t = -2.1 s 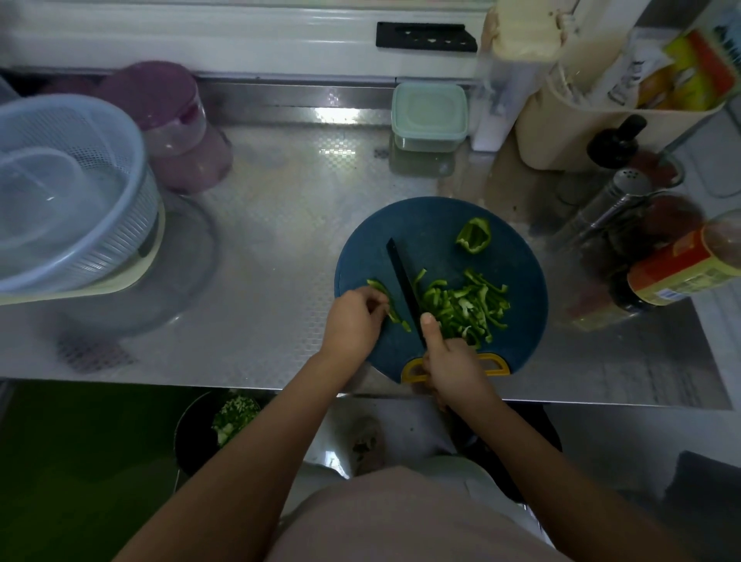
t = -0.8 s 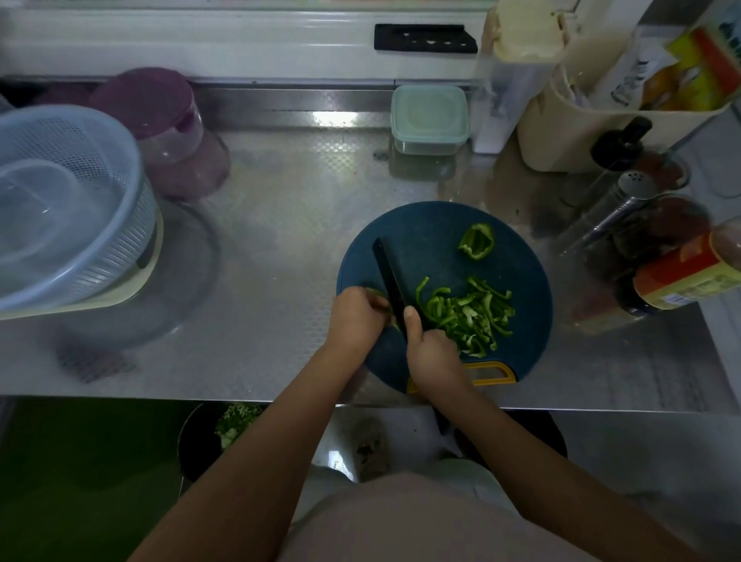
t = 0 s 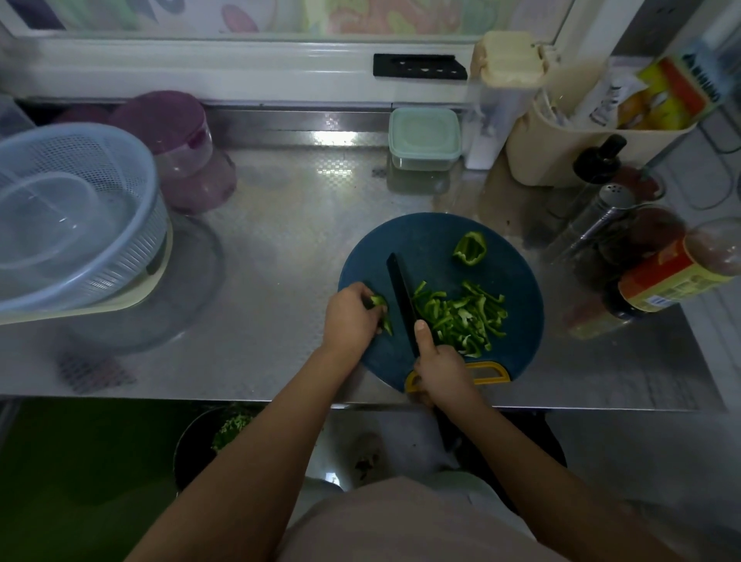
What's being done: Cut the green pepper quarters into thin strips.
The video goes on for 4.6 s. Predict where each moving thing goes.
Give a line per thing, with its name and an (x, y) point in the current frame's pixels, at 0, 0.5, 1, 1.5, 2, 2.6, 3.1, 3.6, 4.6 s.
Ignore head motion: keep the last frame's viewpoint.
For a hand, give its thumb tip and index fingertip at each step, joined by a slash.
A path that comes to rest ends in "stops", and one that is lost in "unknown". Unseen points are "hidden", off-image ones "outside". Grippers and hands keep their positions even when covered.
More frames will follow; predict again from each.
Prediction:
black kitchen knife: (406, 307) (391, 308) (382, 304) (398, 314) (386, 315) (374, 316) (370, 316) (375, 305) (374, 322)
green pepper piece: (380, 309) (377, 312) (373, 309) (371, 312) (367, 313) (361, 313) (360, 311) (365, 313) (366, 323)
left hand: (382, 306)/(377, 307) (373, 312)/(378, 317) (367, 315)/(372, 318) (369, 306)/(377, 317) (367, 316)/(367, 316) (359, 312)/(361, 316) (355, 313)/(361, 315) (362, 314)/(368, 312) (359, 323)/(364, 322)
right hand: (417, 319)/(431, 370) (403, 321)/(412, 372) (389, 321)/(397, 355) (412, 329)/(412, 380) (398, 332)/(416, 383) (387, 334)/(409, 386) (383, 337)/(398, 387) (390, 322)/(400, 359) (390, 342)/(402, 385)

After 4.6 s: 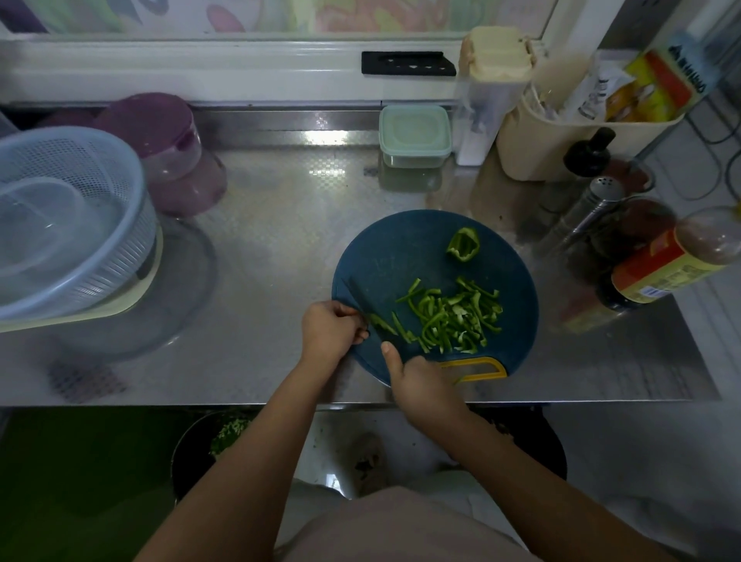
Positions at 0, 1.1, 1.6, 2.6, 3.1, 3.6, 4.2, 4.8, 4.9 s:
black kitchen knife: (369, 321) (375, 316) (382, 304) (355, 309) (475, 276) (542, 271) (445, 306) (439, 344) (451, 331)
green pepper quarter: (464, 243) (464, 243) (464, 243) (464, 243) (464, 243) (466, 244) (367, 248) (358, 312) (364, 311)
pile of green pepper strips: (454, 316) (454, 316) (454, 316) (454, 316) (454, 316) (454, 316) (454, 316) (461, 311) (467, 306)
left hand: (354, 323)/(359, 321) (359, 325)/(361, 328) (362, 325)/(363, 327) (349, 326)/(356, 331) (409, 287)/(392, 302) (462, 242)/(461, 223) (349, 247)/(352, 234) (334, 316)/(339, 298) (341, 320)/(352, 295)
right hand: (386, 341)/(399, 384) (390, 335)/(411, 386) (394, 321)/(402, 372) (370, 329)/(387, 359) (483, 274)/(488, 325) (549, 275)/(557, 322) (463, 312)/(485, 363) (460, 347)/(487, 394) (471, 334)/(499, 379)

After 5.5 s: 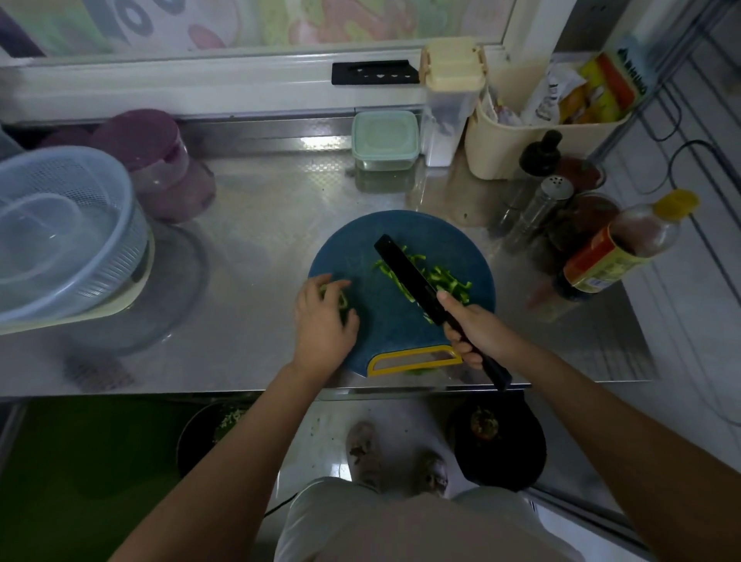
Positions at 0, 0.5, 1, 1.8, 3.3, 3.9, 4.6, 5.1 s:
black kitchen knife: (424, 292) (443, 292) (455, 294) (449, 277) (375, 337) (373, 330) (361, 310) (366, 303)
green pepper quarter: (336, 299) (328, 314) (328, 314) hidden (364, 330) (359, 323) (360, 331) (361, 340)
left hand: (352, 315)/(348, 286) (424, 375)/(409, 345) (422, 371)/(412, 369) (366, 271)/(373, 259) (338, 334)/(349, 321) (342, 326)/(350, 319) (350, 324)/(351, 319) (363, 333)/(356, 326)
right hand: (435, 293)/(456, 337) (456, 294)/(475, 339) (467, 298)/(485, 344) (459, 282)/(472, 328) (393, 356)/(396, 381) (395, 443)/(389, 360) (373, 326)/(399, 356) (385, 316)/(395, 332)

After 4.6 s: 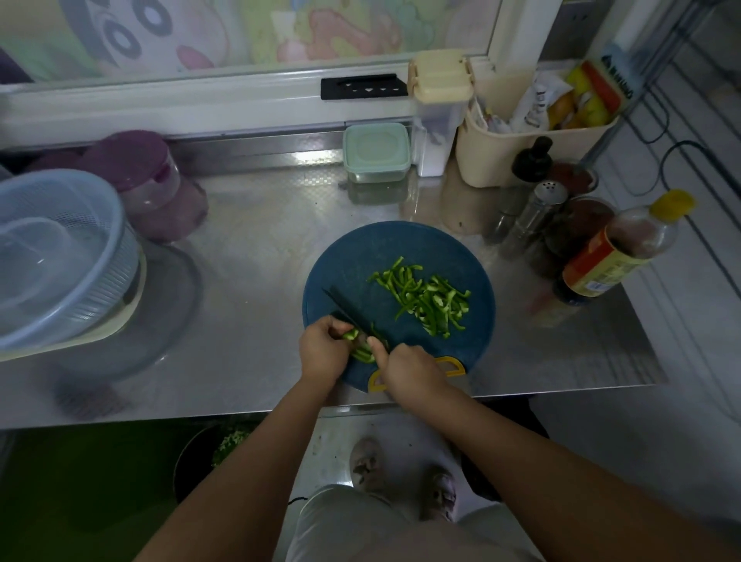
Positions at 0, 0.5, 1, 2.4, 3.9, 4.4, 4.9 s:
black kitchen knife: (360, 323) (364, 316) (376, 314) (359, 326) (399, 312) (369, 324) (368, 326)
green pepper quarter: (359, 345) (364, 352) (348, 330) stops
left hand: (349, 338)/(350, 333) (362, 347)/(355, 340) (341, 326)/(336, 318) (351, 326)/(342, 315) (348, 324)/(339, 316) (352, 326)/(341, 321) (351, 324)/(340, 323)
right hand: (372, 340)/(400, 369) (385, 328)/(395, 344) (389, 323)/(411, 367) (361, 345)/(372, 380) (413, 316)/(434, 360) (382, 331)/(402, 374) (380, 335)/(401, 377)

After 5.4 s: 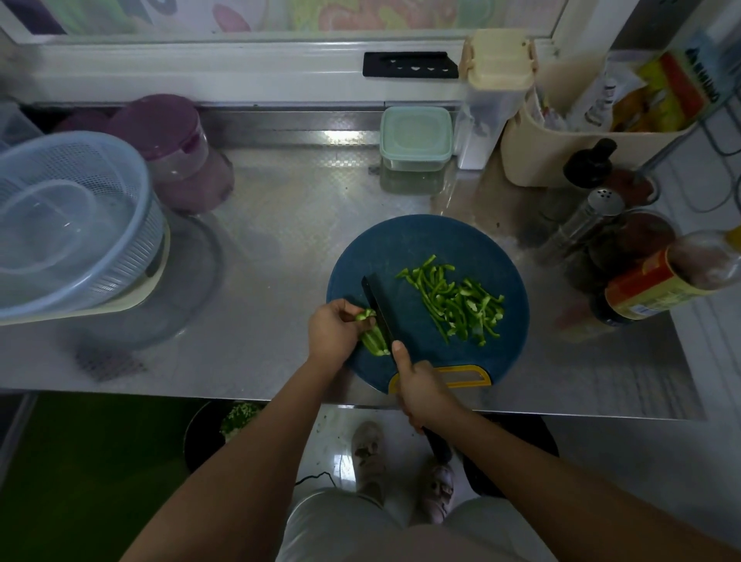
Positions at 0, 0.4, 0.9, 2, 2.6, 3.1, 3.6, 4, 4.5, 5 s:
black kitchen knife: (384, 326) (372, 319) (401, 319) (381, 318) (379, 325) (372, 314) (399, 322) (384, 324) (371, 319) (362, 318)
left hand: (374, 322)/(363, 319) (361, 321)/(358, 318) (372, 323)/(364, 320) (367, 323)/(356, 320) (365, 325)/(355, 321) (361, 326)/(358, 321) (366, 325)/(363, 324) (367, 324)/(358, 323) (362, 325)/(356, 325) (349, 331)/(355, 327)
right hand: (394, 341)/(402, 382) (384, 336)/(393, 365) (414, 330)/(431, 378) (393, 330)/(412, 374) (388, 342)/(407, 387) (380, 330)/(389, 370) (412, 336)/(435, 384) (398, 340)/(424, 388) (387, 336)/(406, 386) (372, 334)/(388, 367)

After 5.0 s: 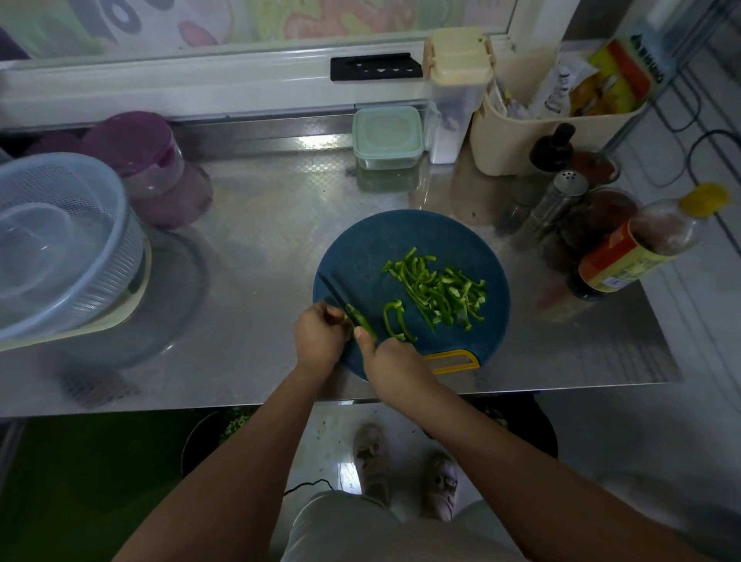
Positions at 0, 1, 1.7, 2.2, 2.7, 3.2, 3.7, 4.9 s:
black kitchen knife: (347, 313) (367, 322) (352, 314) (373, 320) (391, 310) (374, 325) (373, 330) (351, 315)
green pepper quarter: (354, 321) (362, 334) (350, 321) (354, 327) (361, 324) (358, 327) (361, 330) (346, 318)
left hand: (337, 328)/(342, 322) (351, 322)/(346, 322) (342, 328)/(344, 326) (341, 321)/(339, 322) (350, 320)/(347, 321) (354, 320)/(349, 320) (352, 320)/(350, 320) (342, 322)/(345, 321)
right hand: (358, 326)/(377, 358) (378, 330)/(396, 376) (360, 327)/(379, 357) (386, 336)/(398, 378) (405, 323)/(421, 370) (385, 323)/(398, 371) (380, 324)/(395, 374) (361, 330)/(381, 359)

